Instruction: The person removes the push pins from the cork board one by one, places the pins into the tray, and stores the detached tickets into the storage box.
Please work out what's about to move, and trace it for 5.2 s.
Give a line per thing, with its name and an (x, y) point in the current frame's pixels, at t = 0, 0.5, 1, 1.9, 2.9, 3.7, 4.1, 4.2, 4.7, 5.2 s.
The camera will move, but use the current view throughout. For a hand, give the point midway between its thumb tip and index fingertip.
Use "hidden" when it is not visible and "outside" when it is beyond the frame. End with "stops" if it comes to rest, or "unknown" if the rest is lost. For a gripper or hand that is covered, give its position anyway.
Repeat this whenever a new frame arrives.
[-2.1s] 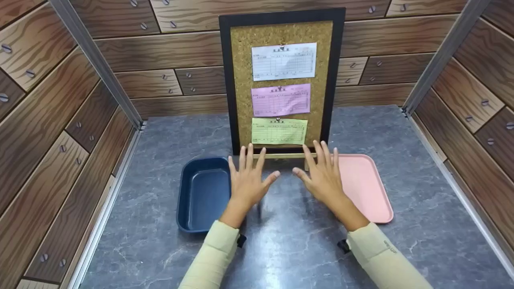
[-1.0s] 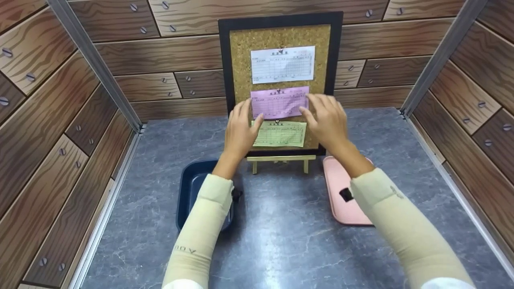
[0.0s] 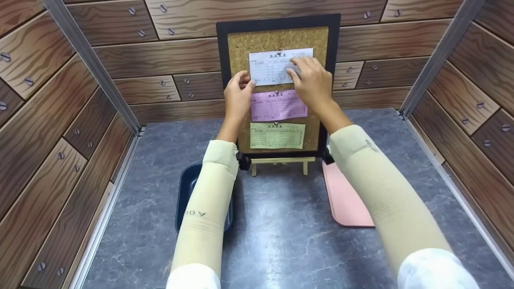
white paper ticket: (280, 67) (280, 67) (280, 68) (280, 67) (280, 68) (272, 72) (262, 90) (257, 96) (239, 123) (214, 149)
small metal push pin: (279, 52) (279, 52) (280, 53) (279, 53) (278, 59) (302, 75) (319, 99) (323, 107) (349, 145) (356, 169)
left hand: (258, 83) (260, 82) (261, 82) (260, 82) (259, 83) (250, 93) (242, 112) (239, 118) (224, 146) (203, 173)
right hand: (294, 72) (287, 62) (286, 60) (285, 61) (286, 64) (307, 85) (324, 106) (329, 114) (355, 149) (361, 171)

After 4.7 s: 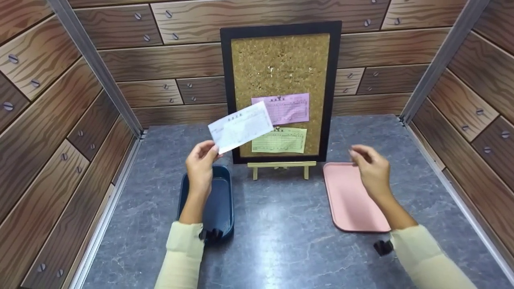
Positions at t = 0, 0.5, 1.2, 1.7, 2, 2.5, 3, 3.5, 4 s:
white paper ticket: (241, 127) (216, 151) (199, 177) (202, 186) (206, 187) (206, 193) (208, 194) (212, 199) (212, 199)
small metal push pin: (350, 149) (357, 173) (363, 194) (361, 196) (358, 196) (354, 196) (354, 198) (352, 207) (352, 207)
left hand: (225, 149) (205, 176) (192, 201) (196, 206) (198, 207) (200, 209) (206, 210) (212, 207) (230, 191)
right hand: (356, 154) (362, 176) (367, 196) (365, 198) (362, 197) (359, 198) (359, 200) (360, 197) (352, 188)

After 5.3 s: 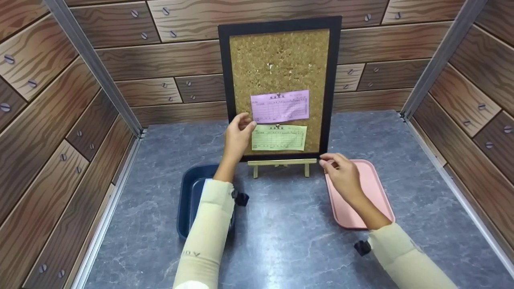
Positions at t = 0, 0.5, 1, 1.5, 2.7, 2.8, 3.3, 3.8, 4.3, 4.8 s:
right hand: (326, 163) (317, 150) (304, 125) (289, 106) (285, 101) (285, 101) (285, 101) (285, 101) (285, 105) (292, 105)

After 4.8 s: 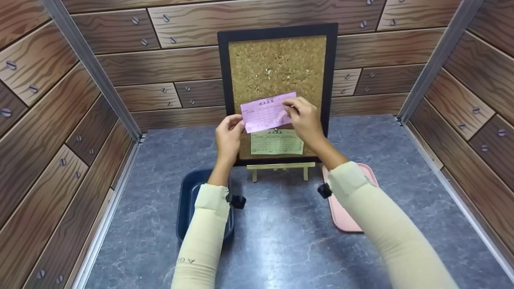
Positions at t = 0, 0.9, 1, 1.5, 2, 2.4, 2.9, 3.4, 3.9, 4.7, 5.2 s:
purple paper ticket: (269, 112) (247, 126) (245, 127) (234, 140) (221, 160) (210, 176) (202, 189) (201, 198) (210, 207) (206, 209) (206, 209)
small metal push pin: (284, 104) (326, 131) (330, 134) (347, 149) (358, 170) (361, 184) (361, 192) (360, 194) (355, 203) stops
left hand: (252, 125) (229, 143) (226, 145) (214, 159) (203, 179) (195, 194) (190, 206) (194, 211) (198, 214) (214, 195) (237, 179)
right hand: (290, 110) (332, 138) (337, 140) (352, 154) (361, 173) (364, 186) (365, 194) (365, 197) (367, 200) (360, 188) (346, 175)

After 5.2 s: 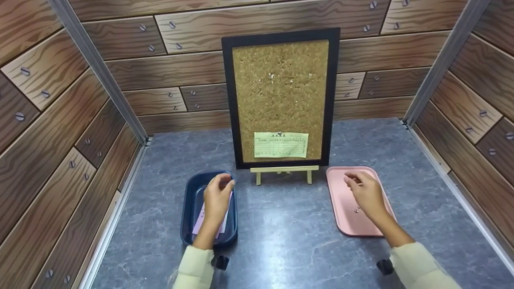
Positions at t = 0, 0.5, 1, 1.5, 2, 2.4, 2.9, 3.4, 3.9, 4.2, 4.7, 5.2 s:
left hand: (240, 182) (252, 164) (258, 155) (260, 151) stops
right hand: (350, 179) (332, 165) (317, 155) (306, 148) (298, 142) (289, 140) stops

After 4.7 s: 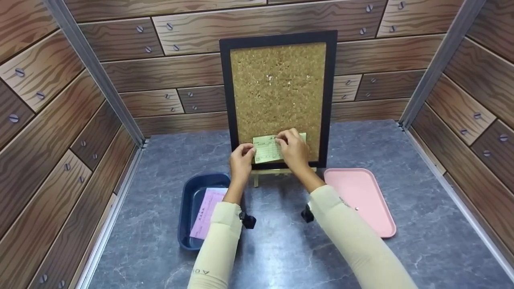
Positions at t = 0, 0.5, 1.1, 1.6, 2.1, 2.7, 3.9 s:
green paper ticket: (279, 148) (278, 148) (272, 147) (261, 152) (239, 161) (214, 181) (203, 208)
small metal push pin: (276, 137) (280, 136) (298, 142) (323, 153) (346, 168) (357, 182) (366, 200)
left hand: (262, 152) (261, 152) (256, 157) (243, 165) (224, 176) (201, 197) (192, 217)
right hand: (283, 143) (286, 142) (304, 147) (327, 159) (351, 172) (360, 185) (369, 201)

